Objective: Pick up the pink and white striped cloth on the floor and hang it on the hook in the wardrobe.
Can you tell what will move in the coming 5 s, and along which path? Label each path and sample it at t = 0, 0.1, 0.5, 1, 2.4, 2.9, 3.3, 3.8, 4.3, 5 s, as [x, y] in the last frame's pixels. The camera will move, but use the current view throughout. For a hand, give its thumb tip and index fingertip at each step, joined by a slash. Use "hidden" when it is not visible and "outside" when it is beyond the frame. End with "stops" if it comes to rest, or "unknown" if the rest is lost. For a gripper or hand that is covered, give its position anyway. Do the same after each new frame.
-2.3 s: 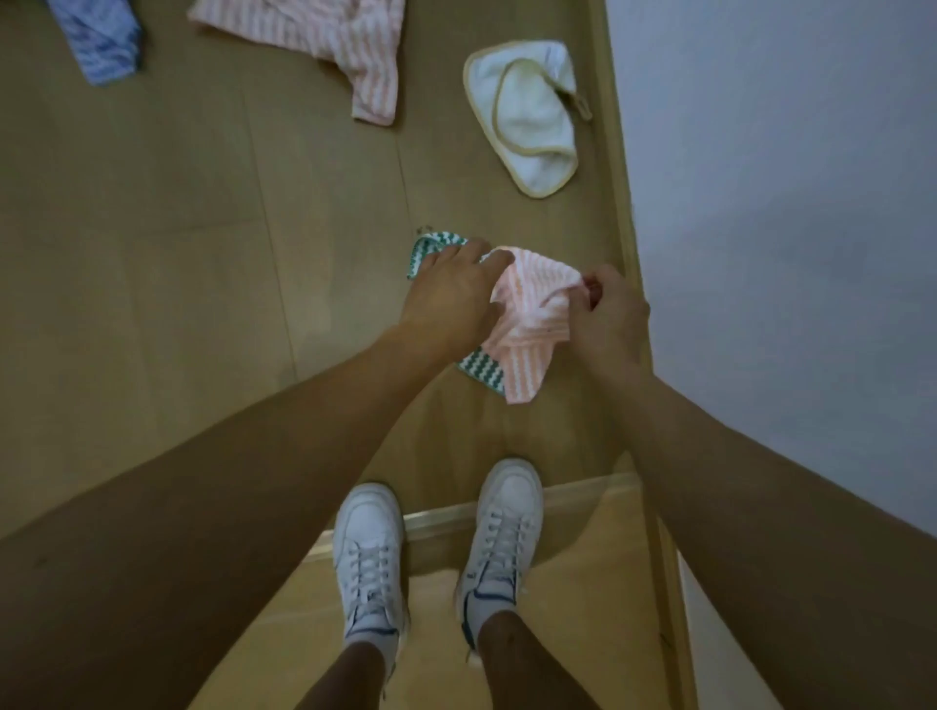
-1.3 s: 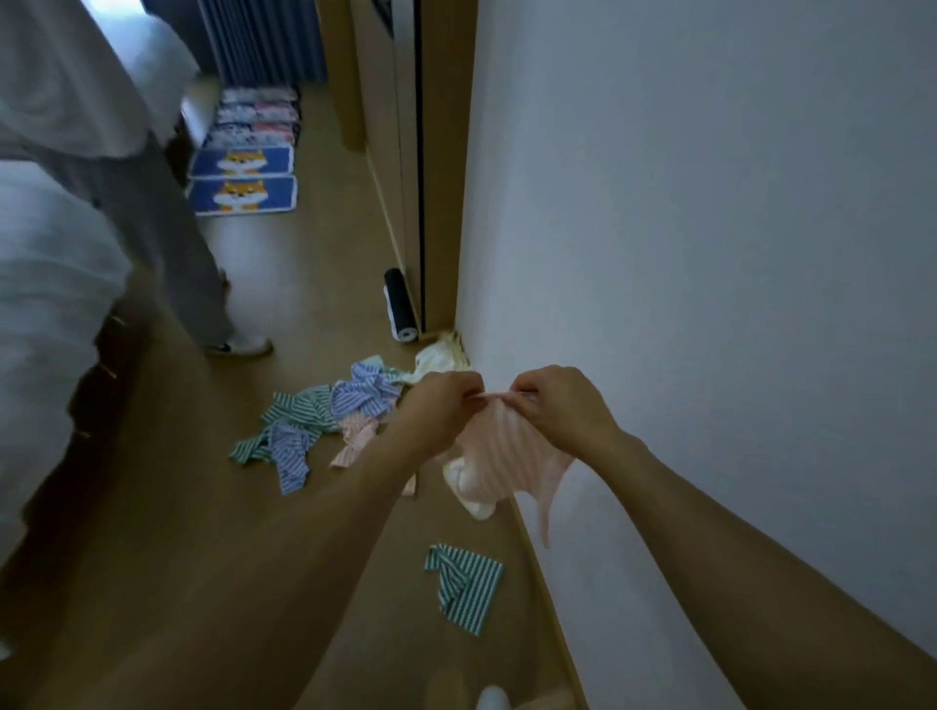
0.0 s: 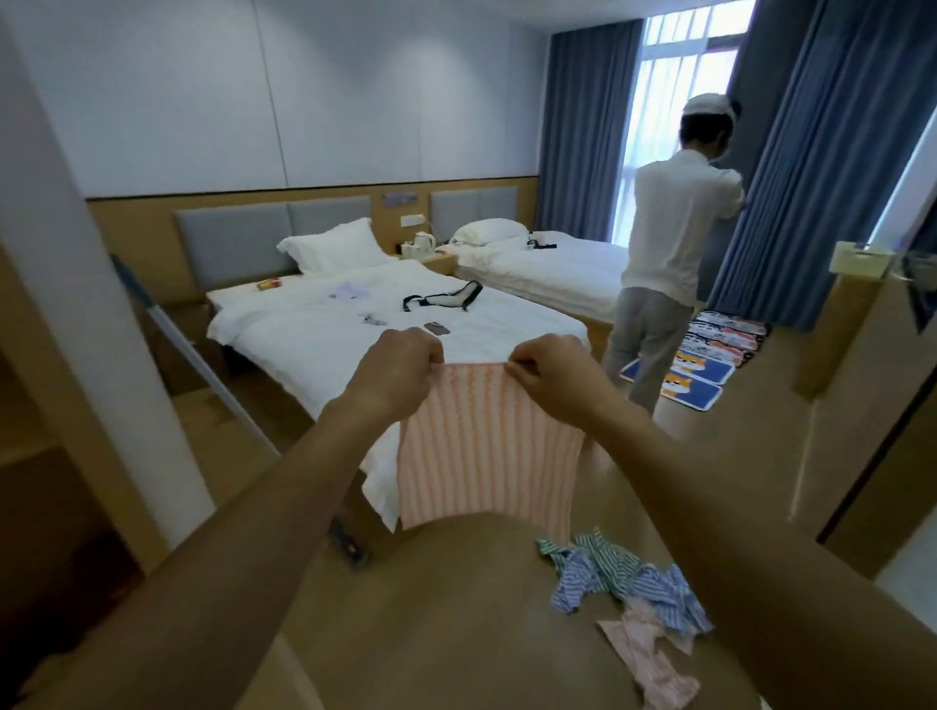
pink and white striped cloth: [488, 444] [436, 448] [190, 496] outside outside outside outside outside outside outside
left hand: [425, 364]/[440, 365] [379, 364]/[389, 375] [130, 362]/[123, 390] outside outside outside outside outside outside outside
right hand: [510, 359]/[511, 373] [461, 358]/[466, 375] [207, 357]/[216, 362] outside outside outside outside outside outside outside

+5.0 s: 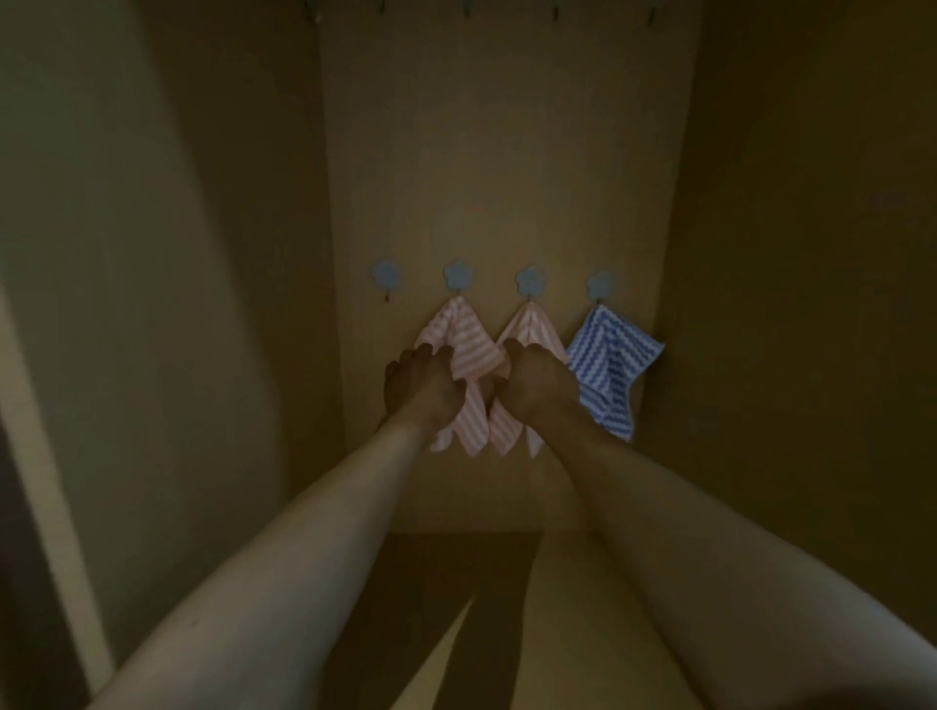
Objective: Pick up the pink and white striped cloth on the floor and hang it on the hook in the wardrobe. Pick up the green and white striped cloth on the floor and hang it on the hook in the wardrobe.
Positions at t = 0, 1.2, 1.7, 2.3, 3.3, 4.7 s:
left hand: [461, 374]/[448, 346] outside/[640, 668] unknown
right hand: [501, 365]/[507, 359] outside unknown

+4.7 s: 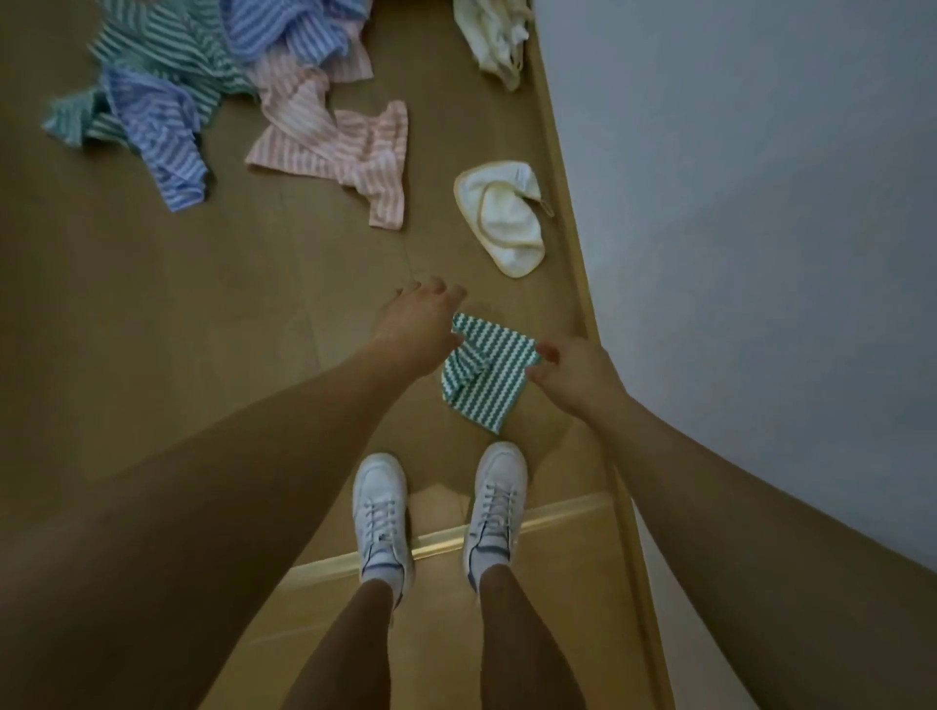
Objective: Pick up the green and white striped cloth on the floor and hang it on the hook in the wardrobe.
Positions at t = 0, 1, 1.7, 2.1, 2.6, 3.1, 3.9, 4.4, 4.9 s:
green and white striped cloth: [488, 369] [479, 329] hidden hidden hidden hidden hidden hidden hidden
left hand: [460, 335]/[459, 290] [458, 325]/[459, 312] unknown
right hand: [525, 367]/[531, 352] [516, 334]/[522, 334] unknown

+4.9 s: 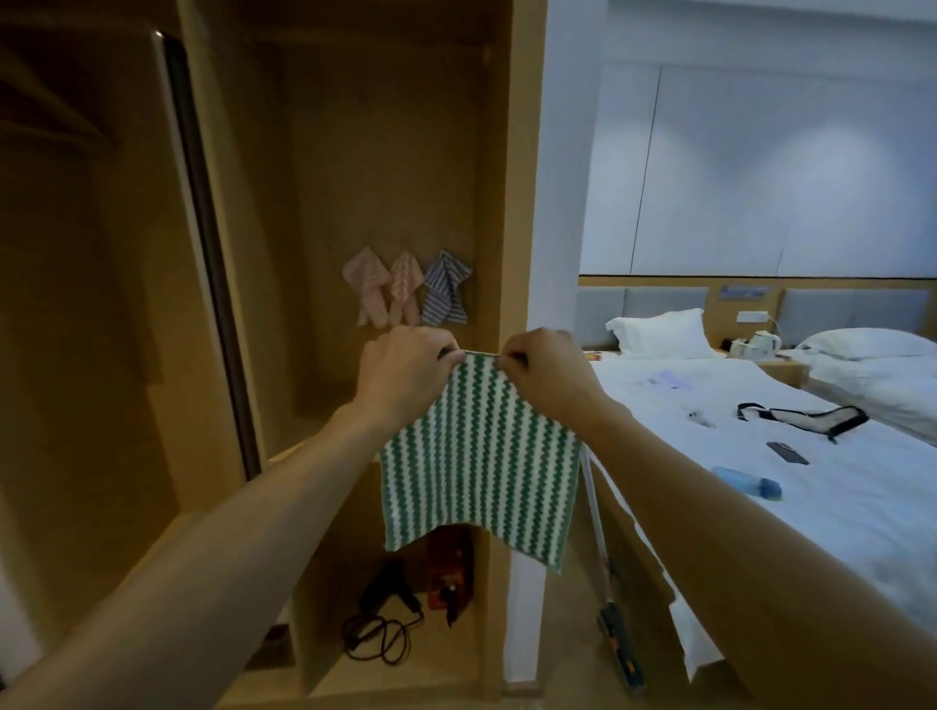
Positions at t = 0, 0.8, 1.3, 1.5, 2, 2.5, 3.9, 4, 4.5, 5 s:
green and white striped cloth: [479, 454] [377, 343] [360, 331] [351, 322] [337, 304] [339, 286] [333, 282] stops
left hand: [466, 347]/[461, 357] [358, 276]/[352, 280] [341, 271]/[336, 275] [332, 269]/[329, 273] [318, 262]/[319, 267] [313, 247]/[317, 253] [324, 269]/[323, 270] [327, 275]/[322, 272] [341, 284]/[334, 268] [376, 313]/[367, 297]
right hand: [506, 356]/[501, 376] [388, 278]/[401, 290] [366, 272]/[377, 282] [355, 269]/[365, 278] [340, 261]/[345, 271] [345, 245]/[347, 252] [342, 265]/[343, 272] [341, 267]/[344, 270] [355, 286]/[364, 271] [390, 313]/[394, 300]

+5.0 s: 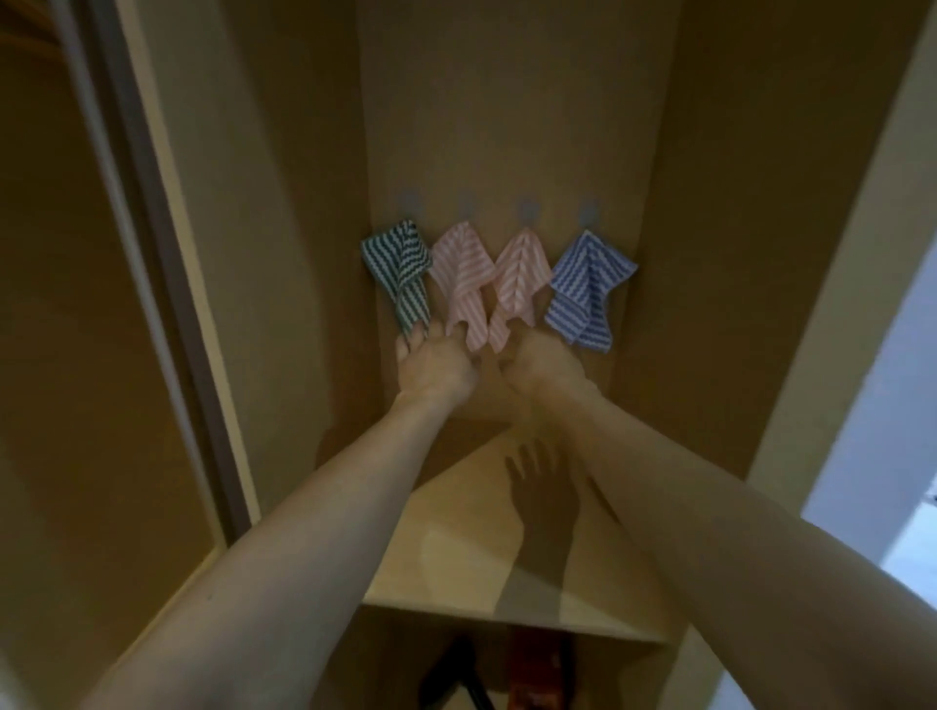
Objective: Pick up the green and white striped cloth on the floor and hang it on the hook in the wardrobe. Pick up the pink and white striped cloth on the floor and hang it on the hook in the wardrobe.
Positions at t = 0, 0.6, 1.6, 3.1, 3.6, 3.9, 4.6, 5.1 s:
left hand: [475, 353]/[461, 318] [518, 476]/[502, 420] unknown
right hand: [501, 356]/[510, 328] [537, 491]/[561, 451] unknown

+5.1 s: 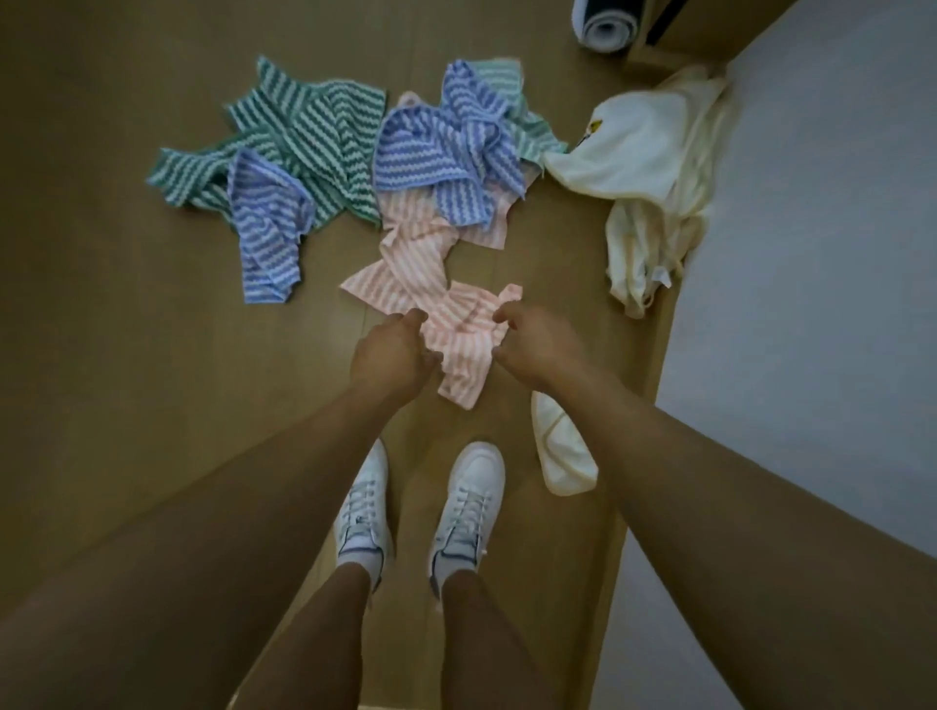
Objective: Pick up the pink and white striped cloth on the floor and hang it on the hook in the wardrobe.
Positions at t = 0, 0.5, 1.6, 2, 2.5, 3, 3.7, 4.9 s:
left hand: [439, 355]/[420, 317] [438, 332]/[423, 321] unknown
right hand: [492, 346]/[491, 311] [478, 309]/[474, 271] unknown

